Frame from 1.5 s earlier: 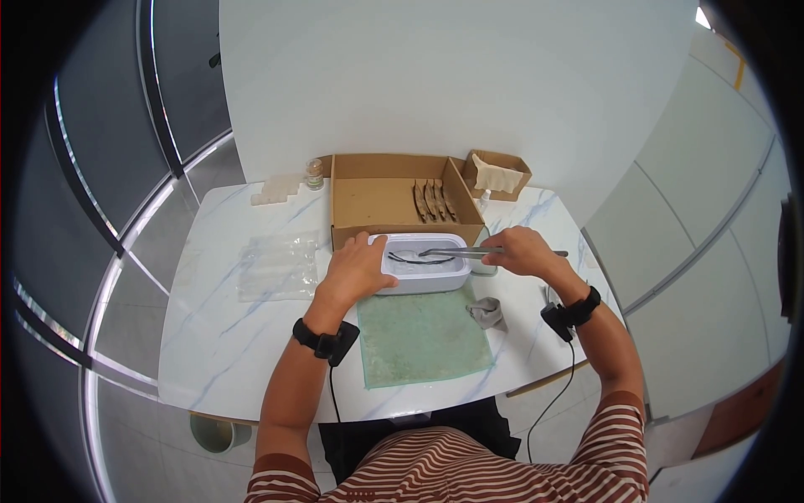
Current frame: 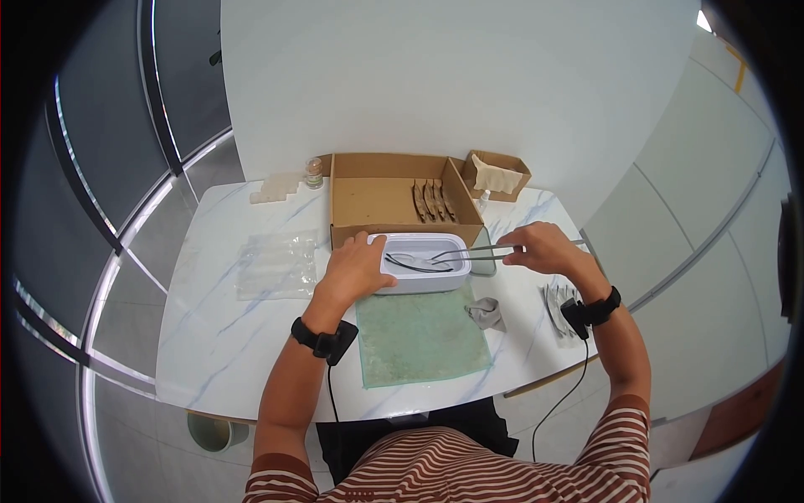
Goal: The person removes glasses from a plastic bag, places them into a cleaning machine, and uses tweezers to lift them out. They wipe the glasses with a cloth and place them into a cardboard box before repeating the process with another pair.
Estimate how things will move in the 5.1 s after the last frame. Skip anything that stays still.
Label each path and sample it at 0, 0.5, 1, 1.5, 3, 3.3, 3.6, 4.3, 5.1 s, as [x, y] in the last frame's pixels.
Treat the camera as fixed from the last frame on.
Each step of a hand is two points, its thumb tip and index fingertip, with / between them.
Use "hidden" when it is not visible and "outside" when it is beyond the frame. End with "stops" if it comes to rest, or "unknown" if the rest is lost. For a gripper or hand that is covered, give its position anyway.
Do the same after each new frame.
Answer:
long metal tweezers: [502, 250] [497, 250] [498, 245] [498, 248] [481, 226] [475, 222] [482, 216] [478, 221] [477, 225]
right hand: [509, 262]/[503, 246] [499, 260]/[496, 249] [502, 252]/[502, 250] [503, 259]/[499, 246] [485, 239]/[479, 227] [483, 234]/[478, 227] [493, 220]/[487, 217] [483, 226]/[480, 223] [484, 231]/[480, 227]

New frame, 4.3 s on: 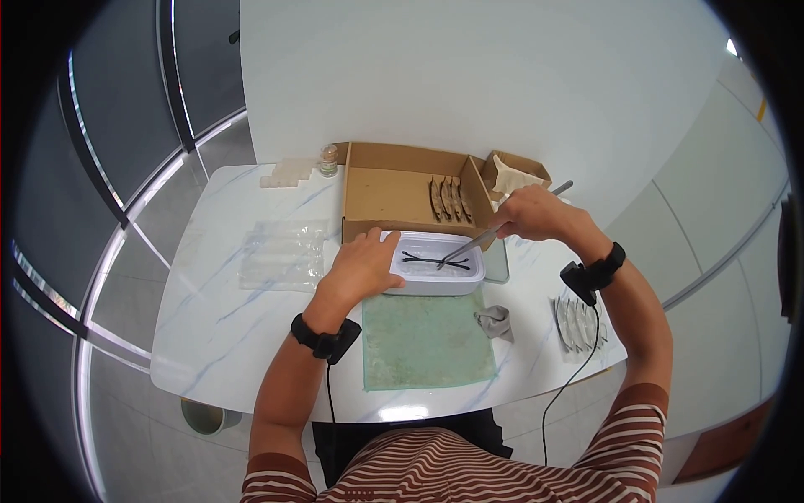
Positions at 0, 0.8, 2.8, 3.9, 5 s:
long metal tweezers: [498, 228] [497, 232] [482, 216] [484, 221] [488, 225]
right hand: [503, 233]/[499, 229] [503, 238]/[499, 234] [492, 219]/[484, 215] [492, 226]/[493, 221] [495, 230]/[495, 225]

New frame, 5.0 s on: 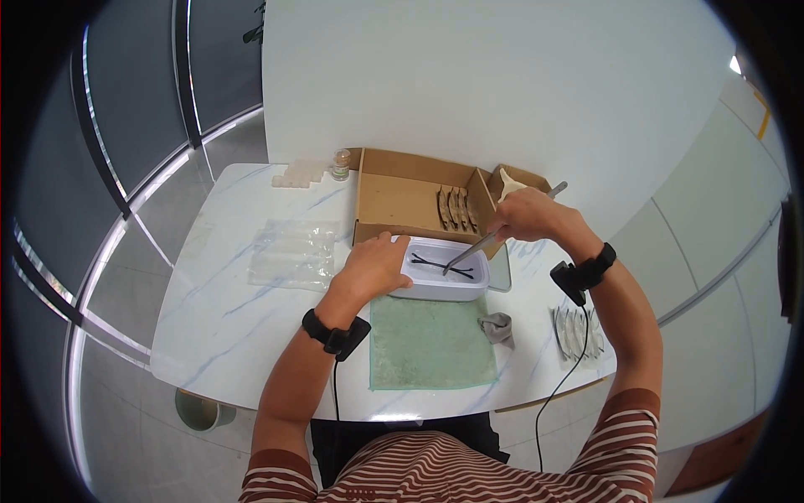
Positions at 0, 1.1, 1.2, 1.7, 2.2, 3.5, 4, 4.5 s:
black-framed eyeglasses: [442, 267] [464, 225] [470, 220] [479, 235] [474, 246] [428, 320] stops
long metal tweezers: [495, 234] [520, 259] [527, 260] [532, 269] [530, 276] [560, 263] [521, 285] [518, 279]
right hand: [502, 239]/[502, 234] [528, 274]/[526, 264] [533, 275]/[530, 264] [539, 282]/[538, 273] [539, 288]/[538, 278] [553, 279]/[558, 263] [518, 292]/[524, 289] [513, 285]/[520, 283]

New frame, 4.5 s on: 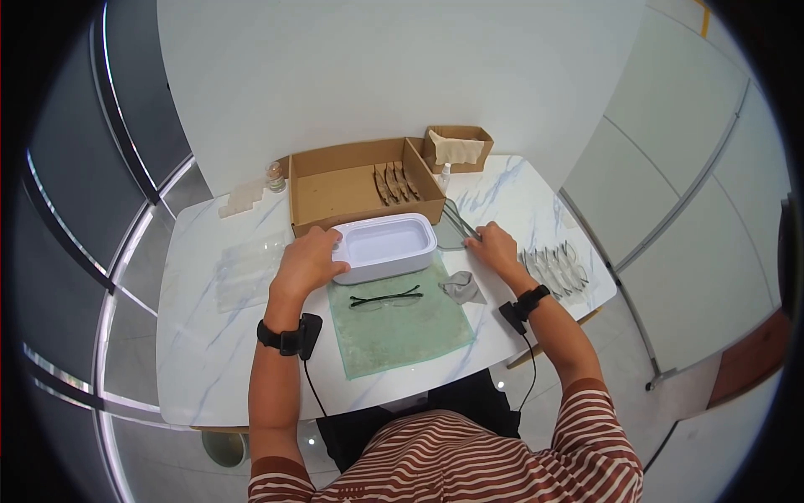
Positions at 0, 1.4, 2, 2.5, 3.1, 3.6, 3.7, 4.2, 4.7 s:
black-framed eyeglasses: [386, 298] [395, 311] [404, 317] [405, 325] [412, 305] [396, 315] [400, 319] [406, 311] [412, 311]
small grey cloth: [461, 287] [414, 311] [425, 285] [440, 277] [445, 277] [404, 312] [409, 310] [439, 293] [471, 269]
left hand: [344, 270]/[335, 240] [405, 322]/[392, 316] [403, 327]/[396, 322] [398, 311]/[407, 303] [396, 312]/[394, 305] [406, 321]/[389, 322] [404, 325]/[389, 325] [400, 324]/[390, 322] [403, 326]/[393, 320]
right hand: [468, 240]/[477, 236] [420, 309]/[416, 303] [436, 282]/[430, 279] [448, 273]/[443, 269] [453, 275]/[447, 270] [415, 313]/[409, 310] [419, 310]/[412, 306] [448, 288]/[442, 285] [440, 304]/[434, 294]

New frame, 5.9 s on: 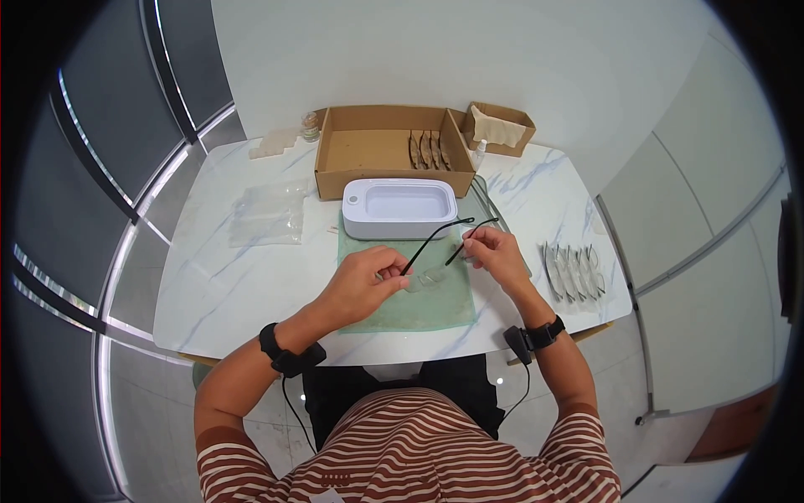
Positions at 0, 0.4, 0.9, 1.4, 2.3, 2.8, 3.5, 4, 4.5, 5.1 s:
small grey cloth: [479, 249] [476, 250] [474, 251] [431, 272] [450, 265] [467, 241] [427, 277] [418, 287] [414, 294] [457, 299]
left hand: [404, 285]/[403, 276] [410, 280]/[409, 268] [410, 286]/[411, 273] [415, 286]/[415, 269] [417, 283]/[413, 267] [414, 286]/[413, 273] [407, 288]/[410, 276] [404, 290]/[404, 279] [401, 288]/[400, 278] [388, 288]/[394, 279]
right hand: [469, 241]/[466, 240] [479, 245]/[486, 235] [473, 256]/[473, 244] [443, 274]/[435, 268] [466, 261]/[465, 246] [482, 238]/[479, 220] [436, 276]/[426, 264] [418, 289]/[411, 266] [415, 293]/[408, 273] [465, 286]/[461, 259]

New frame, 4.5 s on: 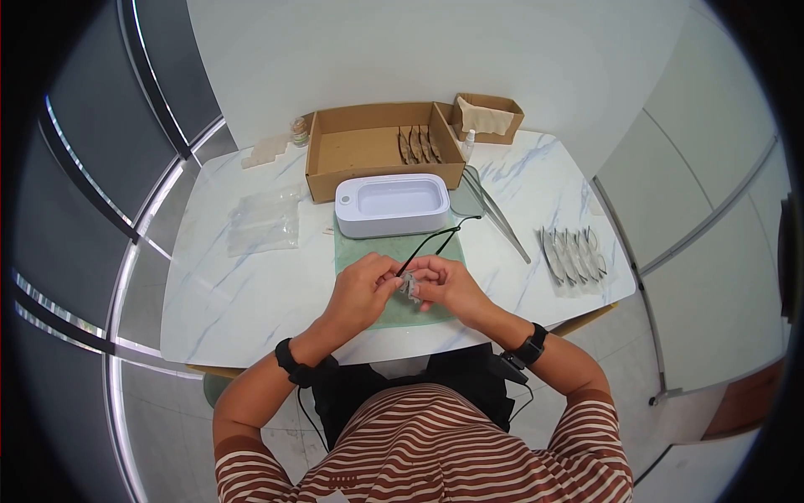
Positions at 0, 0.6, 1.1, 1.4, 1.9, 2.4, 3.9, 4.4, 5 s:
black-framed eyeglasses: [416, 259] [417, 266] [403, 272] [413, 266] [402, 144] [416, 165] [369, 143] [399, 157] [418, 173]
small grey cloth: [411, 288] [455, 290] [438, 298] [444, 279] [451, 122] [444, 125] [381, 154] [403, 159] [437, 136]
left hand: [398, 283]/[396, 273] [385, 284]/[391, 275] [378, 273]/[381, 268] [403, 280]/[399, 270] [400, 156]/[404, 157] [412, 173]/[418, 175] [369, 149]/[377, 149] [396, 162]/[404, 165] [416, 185]/[423, 186]
right hand: [412, 286]/[404, 268] [462, 276]/[457, 250] [439, 290]/[425, 262] [447, 275]/[432, 258] [465, 128]/[464, 104] [447, 128]/[445, 115] [397, 179]/[378, 174] [417, 158]/[401, 148] [450, 134]/[440, 118]

